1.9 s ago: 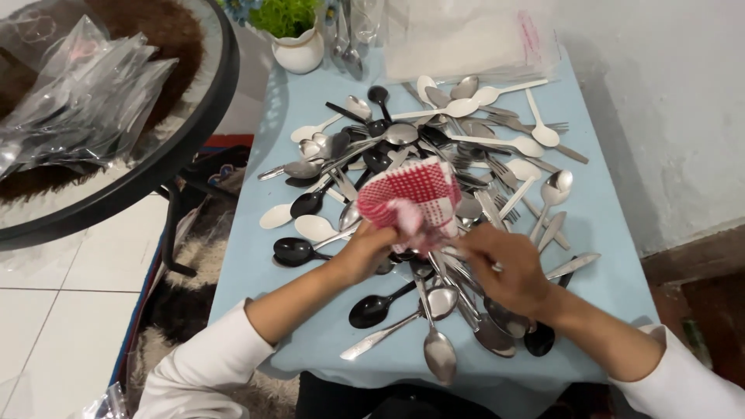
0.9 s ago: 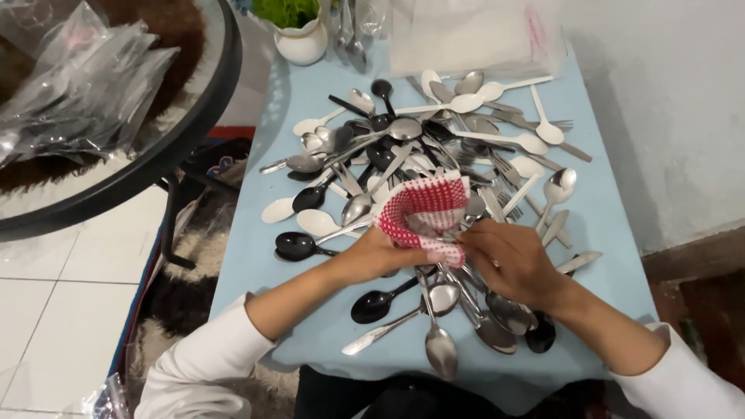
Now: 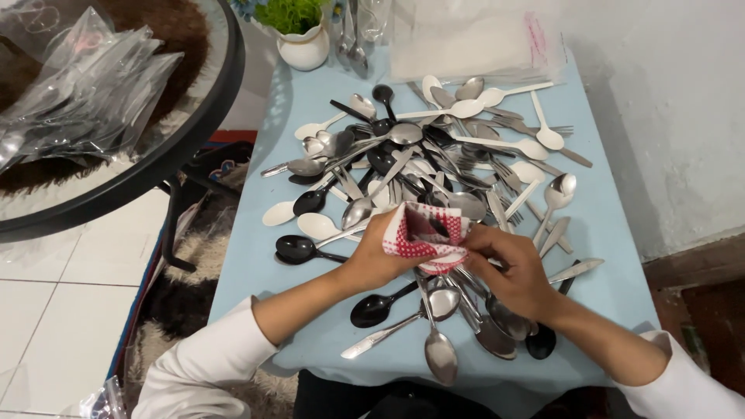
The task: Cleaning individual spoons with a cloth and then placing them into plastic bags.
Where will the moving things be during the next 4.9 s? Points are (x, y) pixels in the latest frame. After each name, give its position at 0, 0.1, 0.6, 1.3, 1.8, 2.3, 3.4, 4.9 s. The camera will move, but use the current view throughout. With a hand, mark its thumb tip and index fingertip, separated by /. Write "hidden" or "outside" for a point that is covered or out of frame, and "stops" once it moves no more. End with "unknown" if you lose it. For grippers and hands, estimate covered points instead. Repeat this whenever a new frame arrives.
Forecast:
red and white checkered cloth: (426, 236) (427, 239) (410, 221) (431, 238) (429, 239) (417, 225) (414, 208) (406, 207)
metal spoon: (454, 236) (453, 238) (460, 245) hidden hidden (449, 248) (496, 45) (534, 25)
clear plastic bag: hidden hidden hidden hidden hidden hidden (462, 42) (454, 103)
left hand: (436, 255)/(425, 230) (438, 260)/(430, 234) (418, 222)/(425, 207) (439, 238)/(439, 214) (438, 239)/(438, 220) (427, 222)/(428, 205) (415, 202)/(405, 162) (433, 83)/(456, 64)
right hand: (462, 251)/(460, 249) (462, 253)/(459, 249) (466, 251)/(466, 256) (453, 252)/(442, 267) (449, 257)/(443, 271) (463, 248)/(457, 258) (532, 69)/(505, 32) (487, 73)/(478, 35)

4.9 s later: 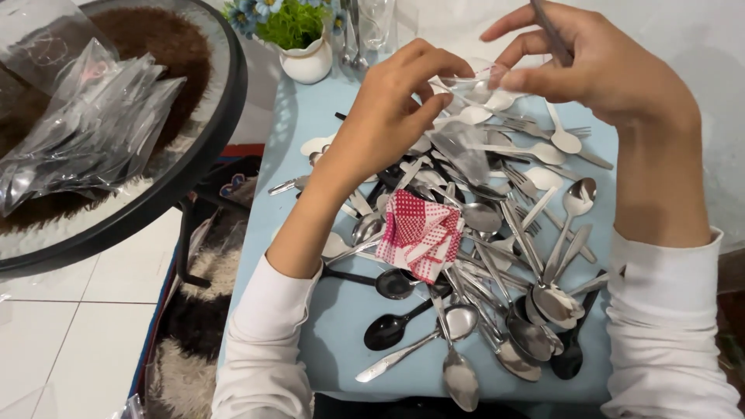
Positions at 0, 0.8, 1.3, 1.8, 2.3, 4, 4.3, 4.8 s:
metal spoon: (549, 30) (514, 12) (560, 6) (555, 9) hidden (545, 78) (534, 81) (495, 98)
clear plastic bag: (466, 116) (479, 100) (461, 124) (460, 121) (451, 125) (449, 157) (444, 152) (451, 132)
left hand: (442, 97)/(467, 78) (471, 84)/(461, 95) (472, 99)/(465, 93) (460, 87)/(463, 66) (466, 96)/(475, 68) (479, 122)/(481, 111) (474, 100)/(464, 100) (450, 63)/(438, 67)
right hand: (500, 83)/(489, 44) (513, 55)/(530, 39) (630, 25)/(617, 26) (688, 12)/(677, 26) unknown

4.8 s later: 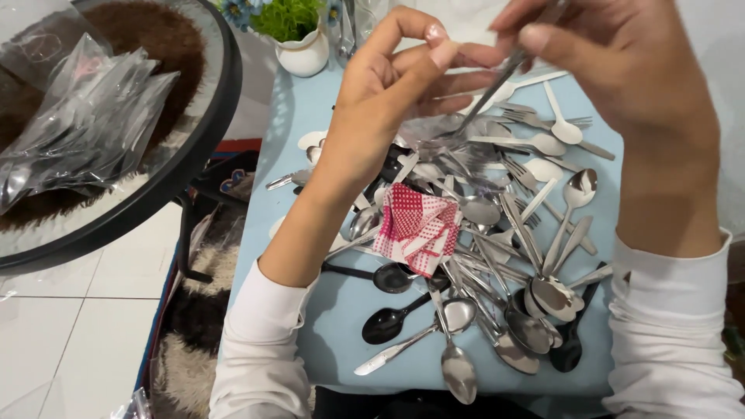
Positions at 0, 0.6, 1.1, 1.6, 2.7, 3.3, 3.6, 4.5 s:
red and white checkered cloth: (417, 228) (417, 228) (417, 228) (417, 228) (427, 229) (415, 211) (400, 198) (394, 197)
metal spoon: (495, 86) (460, 132) (518, 113) (404, 174) (329, 214) stops
clear plastic bag: (448, 122) (439, 129) (465, 147) (395, 151) (320, 185) stops
left hand: (447, 50)/(435, 54) (448, 51)/(441, 45) (466, 101)/(470, 116) (379, 87)/(390, 107) (420, 257)/(394, 227) (411, 232)/(391, 200) (396, 216)/(383, 179) (386, 208)/(379, 179)
right hand: (520, 33)/(507, 23) (468, 142)/(459, 102) (576, 38)/(560, 25) outside/(597, 2) (503, 203)/(516, 194) (445, 191)/(452, 179) (447, 178)/(449, 167) (492, 149)/(495, 144)

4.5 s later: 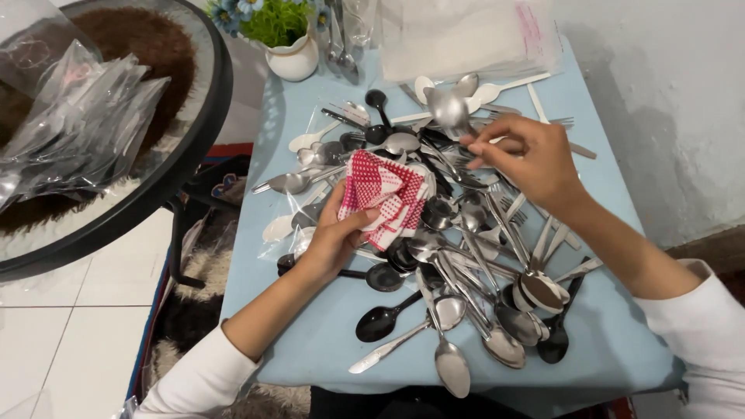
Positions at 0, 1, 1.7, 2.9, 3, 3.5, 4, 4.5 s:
red and white checkered cloth: (384, 198) (391, 204) (400, 203) (420, 187) (417, 183) (421, 187) (405, 194) (420, 209)
metal spoon: (463, 128) (504, 140) (481, 153) (457, 183) (455, 183) (445, 207) (434, 232) (439, 242)
left hand: (377, 209)/(369, 180) (386, 216)/(377, 184) (395, 219)/(380, 187) (413, 214)/(415, 183) (415, 212)/(417, 181) (431, 216)/(425, 187) (418, 201)/(411, 192) (428, 215)/(421, 198)
right hand: (477, 151)/(480, 145) (492, 160)/(512, 160) (486, 177)/(495, 172) (476, 196)/(458, 192) (472, 201)/(458, 193) (463, 216)/(455, 205) (459, 247)/(432, 240) (442, 245)/(432, 261)

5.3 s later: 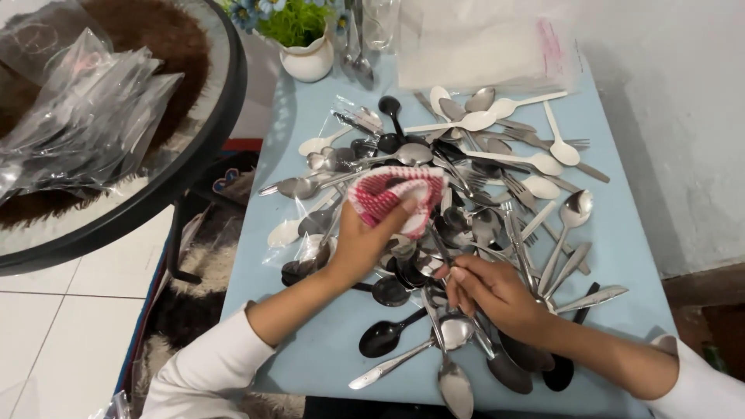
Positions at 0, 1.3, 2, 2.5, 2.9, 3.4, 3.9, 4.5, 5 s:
red and white checkered cloth: (398, 196) (397, 196) (435, 243) (409, 214) (422, 228) (426, 237) (457, 269) (474, 307) (459, 274)
metal spoon: (442, 250) (448, 238) (471, 251) (473, 237) (462, 249) (437, 244) (439, 231) (491, 276) (593, 231)
left hand: (416, 203)/(417, 186) (418, 207)/(410, 186) (430, 228)/(435, 222) (419, 219)/(420, 199) (443, 232)/(436, 215) (442, 236)/(440, 218) (478, 279)/(473, 270) (482, 319)/(485, 310) (460, 282)/(476, 260)
right hand: (456, 272)/(437, 281) (474, 261)/(454, 266) (490, 260)/(479, 253) (511, 246)/(495, 249) (488, 254)/(464, 275) (475, 301)/(454, 293) (455, 306)/(481, 213) (491, 284)/(464, 250) (614, 225)/(566, 237)

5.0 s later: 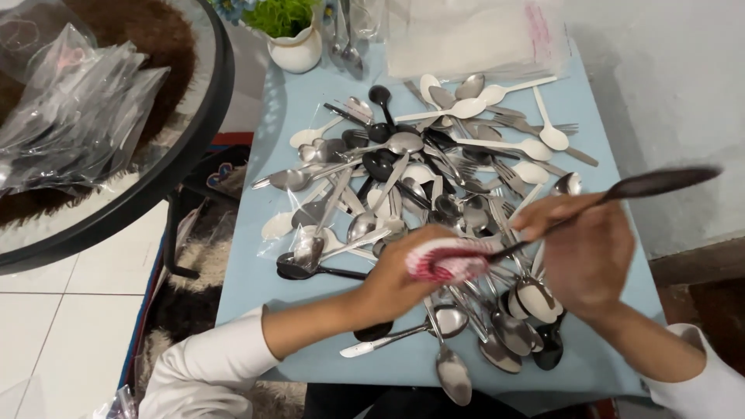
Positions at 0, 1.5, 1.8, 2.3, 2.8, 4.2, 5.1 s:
red and white checkered cloth: (449, 260) (451, 245) (484, 172) (475, 212) (487, 177) (496, 196) (505, 182)
metal spoon: (576, 213) hidden (446, 234) (439, 243) (438, 213) (455, 234) (455, 226)
left hand: (451, 267)/(465, 245) (465, 264)/(444, 220) (460, 251)/(468, 234) (446, 244)/(433, 273) (424, 227)/(431, 245) (446, 250)/(442, 281) (439, 249)/(438, 274)
right hand: (596, 206)/(551, 220) (462, 253)/(463, 229) (499, 193)/(497, 170) (474, 228)/(478, 201) (487, 205)/(516, 170) (475, 206)/(486, 197) (484, 202)/(499, 186)

